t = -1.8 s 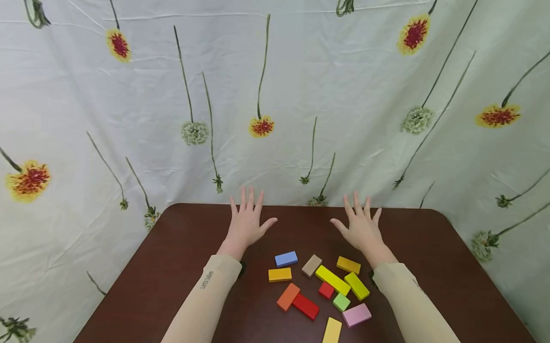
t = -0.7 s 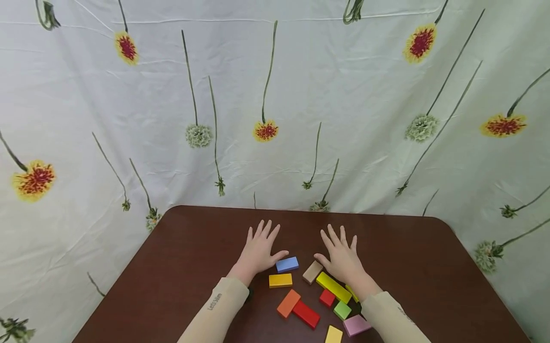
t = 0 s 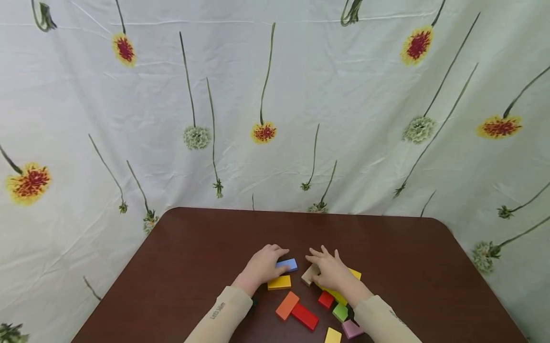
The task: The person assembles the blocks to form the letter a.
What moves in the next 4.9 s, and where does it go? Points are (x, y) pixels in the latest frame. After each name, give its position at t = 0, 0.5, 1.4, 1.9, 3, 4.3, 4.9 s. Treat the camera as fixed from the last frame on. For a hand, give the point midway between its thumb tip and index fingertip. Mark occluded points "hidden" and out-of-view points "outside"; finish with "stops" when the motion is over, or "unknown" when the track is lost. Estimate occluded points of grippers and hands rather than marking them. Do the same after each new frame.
blue rectangular block: (287, 265) (288, 263) (294, 253) (297, 250) (300, 246) stops
tan wooden block: (310, 273) (309, 275) (311, 265) (315, 254) (315, 248) stops
left hand: (278, 260) (279, 262) (283, 252) (285, 249) (288, 245) stops
right hand: (297, 267) (296, 271) (303, 265) (308, 258) (308, 249) (308, 245) (308, 244)

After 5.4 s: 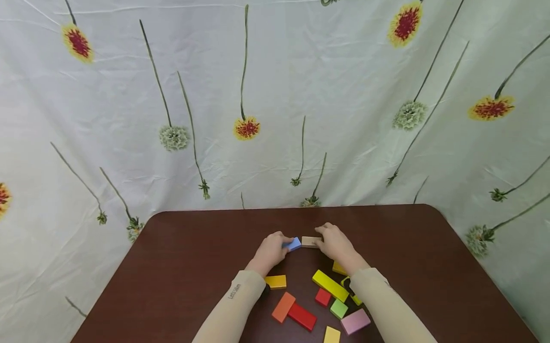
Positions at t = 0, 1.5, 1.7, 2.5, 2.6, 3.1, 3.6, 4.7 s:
long yellow block: (330, 285) (322, 276) (325, 266) (332, 260) stops
pink rectangular block: (356, 321) (356, 321) (344, 304) (351, 306) stops
left hand: (281, 244) (281, 244) (281, 244) (280, 244) (280, 244) (281, 244) (281, 244) (270, 276)
right hand: (304, 236) (308, 272) (313, 260) (317, 251) (318, 254) (318, 263) stops

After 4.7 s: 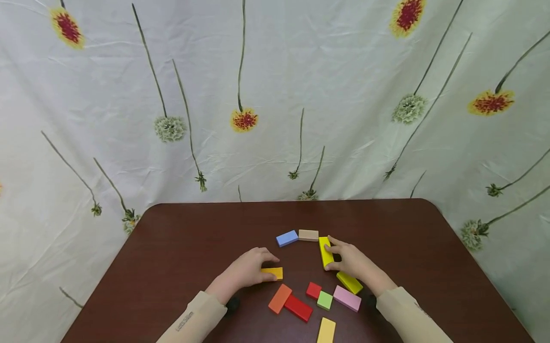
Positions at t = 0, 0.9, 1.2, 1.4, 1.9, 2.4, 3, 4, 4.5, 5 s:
golden yellow rectangular block: (272, 273) (293, 267) (307, 269) (310, 270) (312, 273) stops
golden yellow rectangular block: (352, 263) (352, 263) (352, 263) (352, 263) (352, 263) (352, 263) (352, 263) (355, 257) (350, 270) (348, 290)
short bright yellow block: (349, 282) (349, 282) (349, 282) (349, 282) (349, 282) (349, 282) (349, 282) (349, 282) (349, 288) (344, 312)
pink rectangular block: (347, 298) (347, 298) (347, 298) (347, 298) (347, 298) (347, 298) (347, 298) (347, 298) (347, 303) (342, 328)
left hand: (266, 270) (284, 267) (297, 270) (299, 270) (303, 274) stops

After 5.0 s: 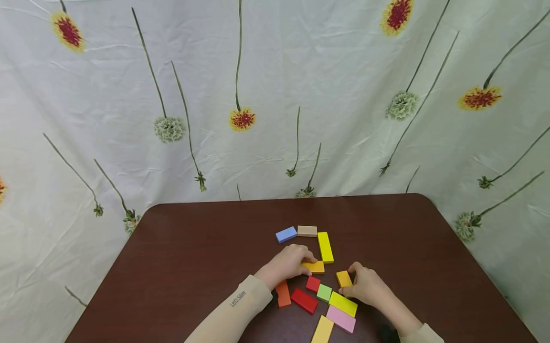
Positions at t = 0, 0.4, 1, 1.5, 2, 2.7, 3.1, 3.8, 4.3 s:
golden yellow rectangular block: (345, 282) (343, 296) (343, 303) stops
small green square block: (324, 293) (324, 293) (324, 293) (324, 292) (332, 270) (333, 272) (330, 269) stops
short bright yellow block: (343, 304) (339, 320) stops
pink rectangular block: (341, 319) (335, 334) stops
right hand: (334, 283) (329, 295) (318, 291) (313, 297) (319, 275) (321, 275) (319, 273) (325, 281) (331, 299)

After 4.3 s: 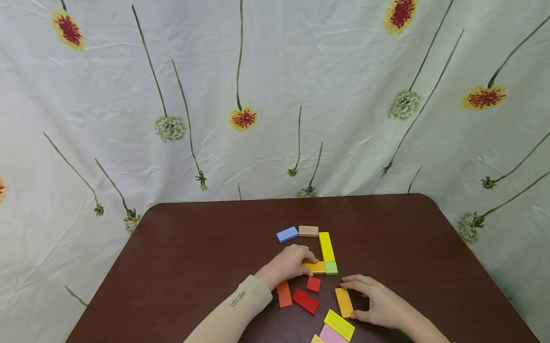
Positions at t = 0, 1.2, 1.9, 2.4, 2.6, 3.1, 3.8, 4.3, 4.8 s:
golden yellow rectangular block: (345, 302) (335, 286) stops
orange rectangular block: (284, 293) (284, 293) (284, 293) (284, 293) (284, 293) (284, 293) (283, 292) (285, 298) (279, 272)
right hand: (332, 300) (324, 289) (320, 266) stops

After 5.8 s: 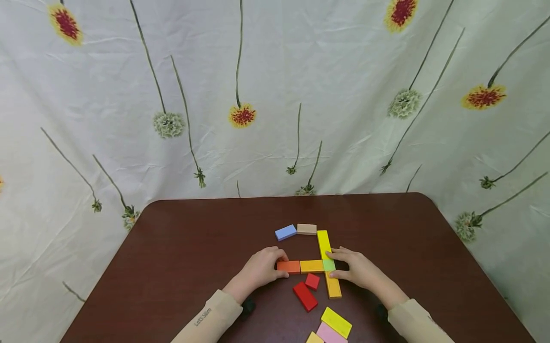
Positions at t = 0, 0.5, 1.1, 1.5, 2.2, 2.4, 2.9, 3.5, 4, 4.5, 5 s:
red rectangular block: (305, 296) (305, 296) (305, 296) (307, 296) (305, 297) (293, 294) (263, 287) (265, 287) (267, 287) (271, 285) (272, 285)
left hand: (278, 268) (278, 269) (287, 267) (300, 295) (296, 295) (287, 294) (257, 288) (259, 288) (259, 286) (263, 285) (265, 275)

